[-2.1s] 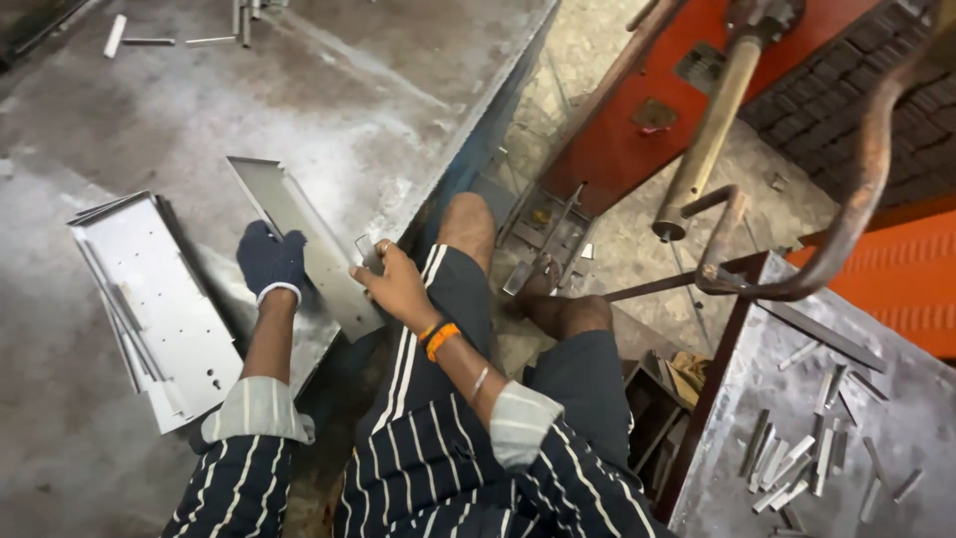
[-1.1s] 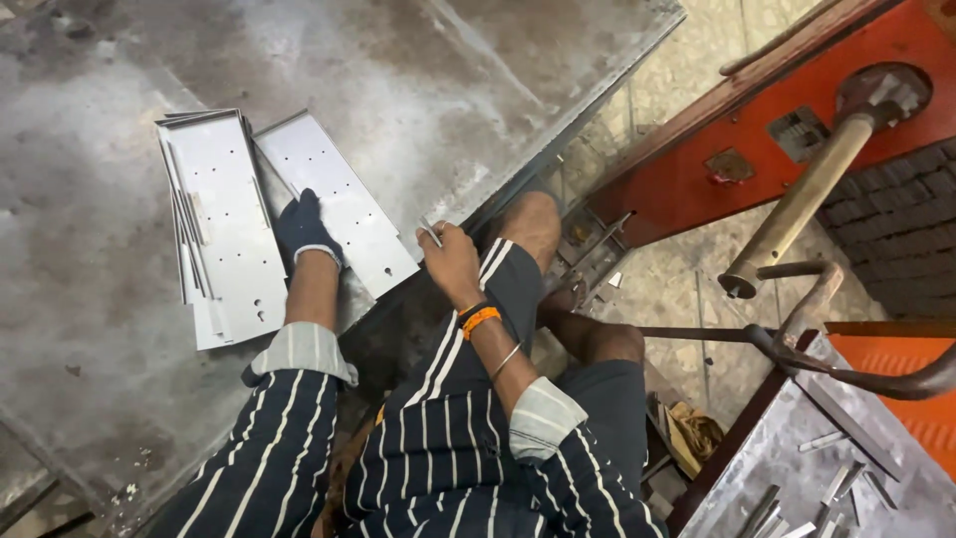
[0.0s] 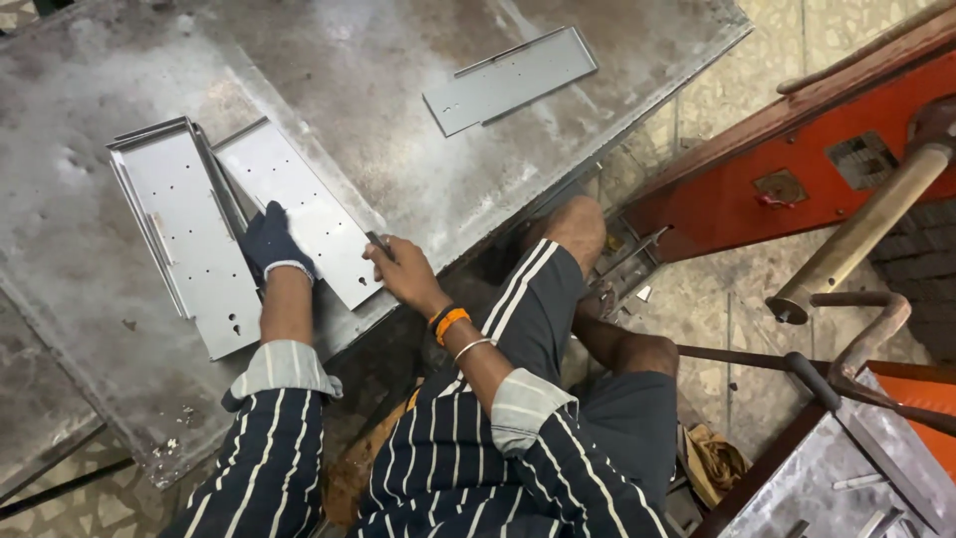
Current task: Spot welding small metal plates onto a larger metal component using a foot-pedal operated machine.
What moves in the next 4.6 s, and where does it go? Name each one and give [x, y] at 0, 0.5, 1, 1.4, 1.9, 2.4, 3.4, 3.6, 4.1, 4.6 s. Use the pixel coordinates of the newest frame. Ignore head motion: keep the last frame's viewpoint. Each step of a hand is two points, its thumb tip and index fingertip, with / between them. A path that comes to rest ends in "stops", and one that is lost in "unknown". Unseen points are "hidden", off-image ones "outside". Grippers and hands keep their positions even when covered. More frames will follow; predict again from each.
perforated sheet metal panel: [302, 214] [315, 215] [529, 258] [654, 353] [711, 463] [698, 459] [680, 430] [671, 418] [678, 406] [709, 430]
flat metal gauge bar: [379, 245] [414, 238] [587, 245] [684, 373] [789, 509] [789, 534] [725, 442] [754, 460] [754, 465] [755, 471]
small metal strip: hidden hidden hidden hidden hidden hidden hidden [713, 457] [730, 433] [759, 436]
left hand: [274, 204]/[269, 205] [285, 204]/[280, 199] [521, 222]/[526, 212] [671, 319]/[668, 312] [738, 439]/[731, 429] [718, 438]/[714, 426] [686, 418]/[684, 403] [676, 412]/[673, 398] [683, 413]/[681, 392] [711, 419]/[705, 398]
right hand: [370, 246]/[370, 258] [403, 240]/[407, 248] [559, 236]/[551, 235] [704, 345]/[691, 347] [782, 490]/[764, 489] [783, 532]/outside [720, 437]/[725, 443] [748, 443]/[746, 449] [722, 450]/[737, 438] [749, 462]/[781, 448]

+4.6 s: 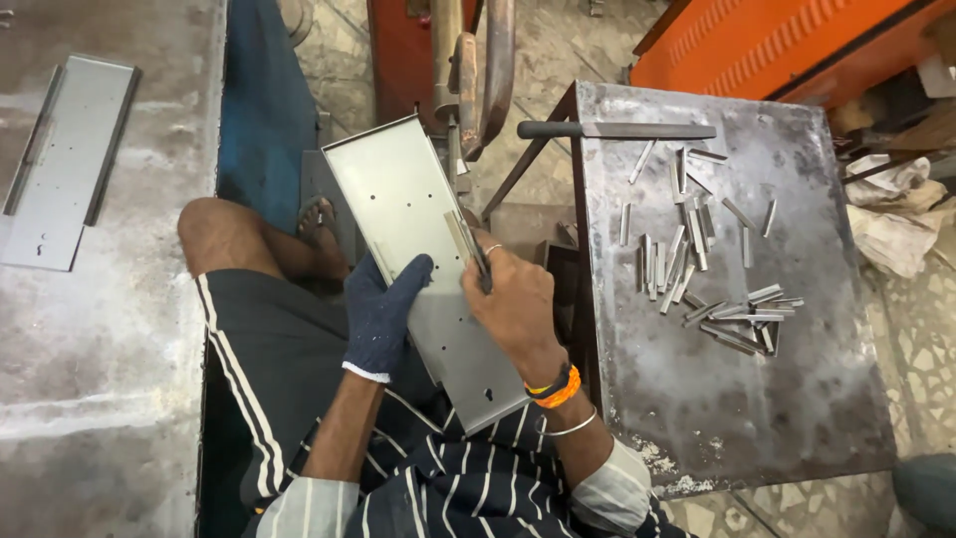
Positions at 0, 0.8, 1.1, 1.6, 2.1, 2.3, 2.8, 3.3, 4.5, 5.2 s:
perforated sheet metal panel: [429, 272] [433, 250] [434, 250] [433, 200] [432, 174] [440, 172] [412, 205] [249, 320] [68, 473] [68, 473]
perforated sheet metal panel: [70, 161] [70, 161] [70, 161] [70, 161] [70, 161] [70, 161] [70, 161] [70, 161] [99, 168] [135, 291]
flat metal gauge bar: [480, 266] [503, 221] [503, 218] [511, 221] [503, 211] [506, 217] [476, 239] [291, 309] [266, 341] [268, 326]
small metal strip: [457, 239] [491, 203] [491, 201] [495, 172] [483, 116] [490, 118] [452, 169] [217, 283] hidden hidden
left hand: [422, 263]/[416, 248] [425, 214]/[428, 193] [429, 212]/[433, 204] [424, 159]/[424, 137] [418, 122]/[421, 105] [421, 131]/[423, 108] [388, 193]/[389, 166] [183, 337]/[169, 327] [165, 251]/[101, 242] [184, 291]/[51, 289]
right hand: [470, 264]/[478, 231] [490, 222]/[504, 177] [488, 224]/[501, 177] [497, 226]/[506, 160] [493, 209]/[504, 142] [495, 220]/[511, 174] [444, 226]/[471, 221] [309, 327]/[335, 328] [290, 348]/[285, 347] [292, 335]/[289, 333]

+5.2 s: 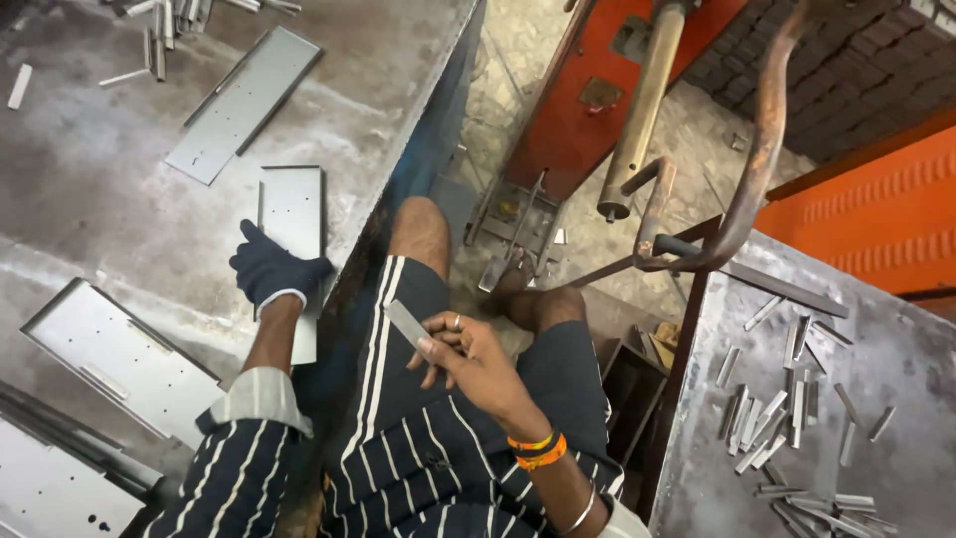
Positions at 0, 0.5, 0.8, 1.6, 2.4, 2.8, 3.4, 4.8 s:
perforated sheet metal panel: [290, 247] [387, 261] [516, 326] [578, 354] [584, 331] [584, 318] [620, 322] [663, 318]
flat metal gauge bar: [408, 324] [483, 283] [569, 309] [698, 349] [605, 320] [580, 325] [635, 342] hidden
small metal strip: [727, 366] [727, 366] hidden hidden [596, 330] [585, 319] [635, 311] [662, 292]
left hand: [327, 261]/[237, 222] [373, 240]/[378, 214] [493, 267]/[503, 271] [537, 307]/[541, 309] [557, 328]/[557, 316] [554, 330]/[555, 315] [567, 333]/[565, 303] [612, 298]/[616, 263]
right hand: [426, 341]/[419, 336] [496, 308]/[486, 299] [618, 341]/[625, 333] [689, 350]/[698, 355] [605, 327]/[610, 323] [582, 345]/[591, 324] [625, 336]/[644, 310] [655, 299]/[660, 306]

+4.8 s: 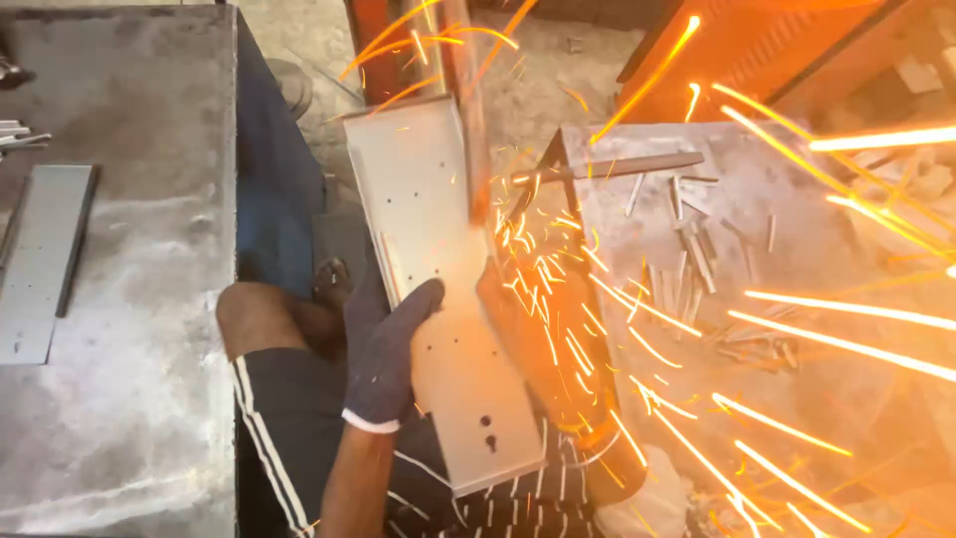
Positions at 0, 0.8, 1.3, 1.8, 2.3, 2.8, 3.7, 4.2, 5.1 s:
perforated sheet metal panel: [441, 296] [407, 212] [414, 226] [349, 300] outside outside outside outside hidden
perforated sheet metal panel: [42, 262] [42, 262] [42, 262] [42, 262] [42, 262] [42, 262] [42, 262] [55, 404] [259, 329]
flat metal gauge bar: hidden [482, 244] [482, 234] [446, 273] [263, 467] [275, 436] [224, 398] [210, 412] [441, 310]
small metal strip: [478, 247] [452, 169] [468, 193] [420, 229] hidden hidden hidden hidden hidden
left hand: [432, 278]/[426, 239] [404, 198]/[396, 168] [412, 206]/[405, 176] [359, 267]/[349, 233] [93, 513]/[56, 520] [121, 509]/outside [115, 319]/[34, 310] [173, 434]/[151, 446] [242, 336]/[234, 302]
right hand: [483, 253]/[496, 255] [475, 244]/[480, 200] [480, 257]/[488, 232] [415, 267]/[443, 276] [276, 483]/[311, 472] [284, 454]/[322, 448] [241, 405]/[234, 402] [227, 416]/[222, 414] [439, 330]/[436, 312]

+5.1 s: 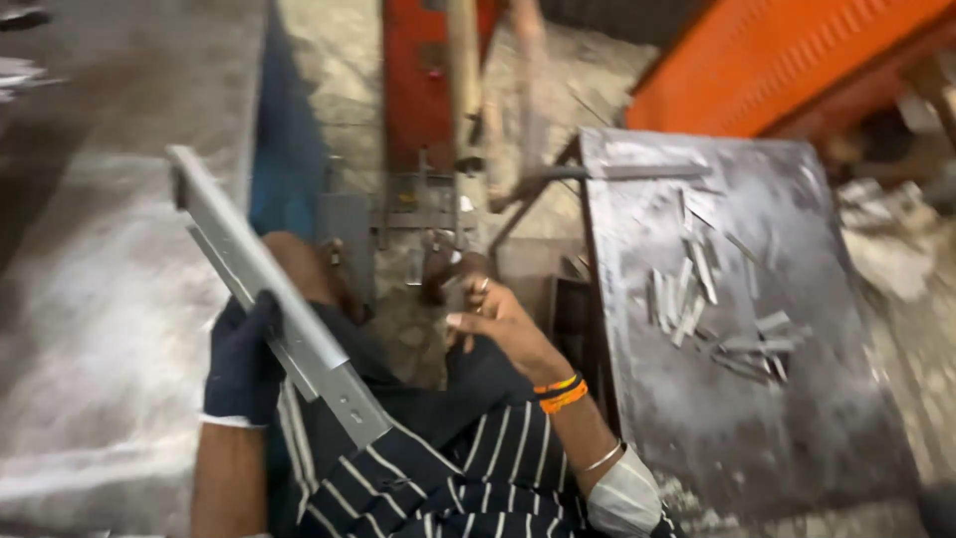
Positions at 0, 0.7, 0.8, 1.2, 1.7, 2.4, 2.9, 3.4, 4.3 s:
perforated sheet metal panel: [276, 299] [448, 340] [437, 351] [463, 319] [447, 297] [454, 305] [469, 302] [478, 281] [485, 292]
flat metal gauge bar: [456, 299] [536, 299] [550, 299] [585, 299] [477, 328] [508, 302] [517, 287] [530, 261] [530, 263]
small metal strip: hidden hidden hidden hidden [455, 304] [495, 296] [500, 263] [513, 237] hidden
left hand: [262, 302]/[256, 270] [414, 300]/[424, 297] [395, 296]/[414, 296] [428, 300]/[438, 297] [443, 310]/[442, 297] [442, 309]/[444, 296] [449, 309]/[447, 285] [471, 293]/[456, 258] [475, 283]/[467, 254]
right hand: [452, 317]/[450, 300] [632, 311]/[658, 311] [634, 313]/[656, 311] [571, 301]/[579, 297] [468, 336]/[480, 318] [489, 303]/[500, 276] [506, 286]/[514, 256] [519, 264]/[530, 233] [520, 258]/[531, 249]

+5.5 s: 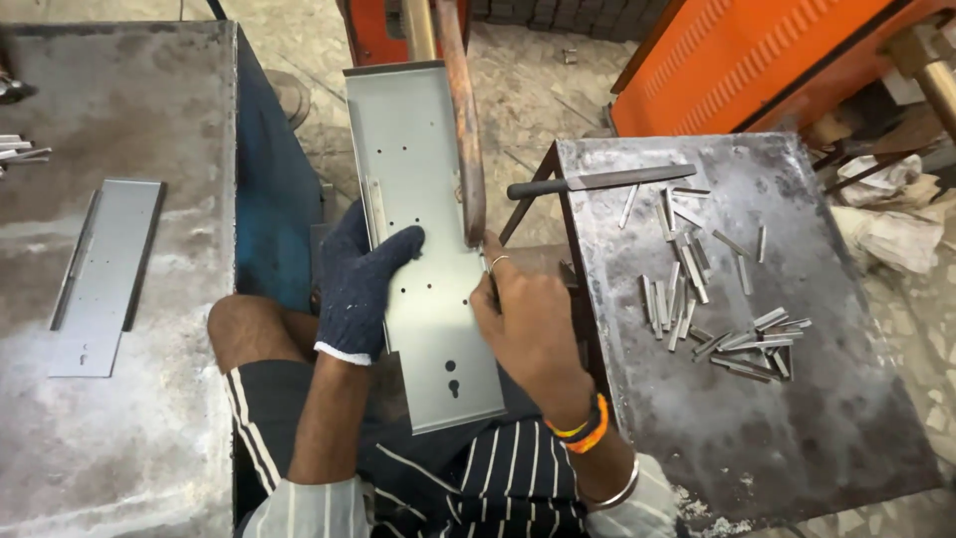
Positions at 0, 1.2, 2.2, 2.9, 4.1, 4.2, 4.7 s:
perforated sheet metal panel: [424, 247] [154, 477] outside outside outside outside hidden
perforated sheet metal panel: [106, 276] [106, 276] [106, 276] [154, 350] [231, 342] [278, 338] [450, 362]
flat metal gauge bar: [490, 284] [245, 478] [270, 455] [279, 439] [386, 327] [420, 306] [600, 316]
small metal strip: [462, 209] [166, 425] hidden hidden hidden hidden hidden
left hand: [415, 233]/[407, 202] [143, 481]/[118, 479] [191, 357]/[140, 332] [242, 367]/[199, 364] [209, 333]/[215, 319] [253, 324]/[257, 310] [420, 322]/[425, 309]
right hand: [480, 286]/[490, 235] [260, 492]/[290, 481] [280, 459]/[283, 460] [286, 434]/[291, 442] [392, 331]/[386, 330] [425, 315]/[420, 315] [581, 314]/[591, 321]

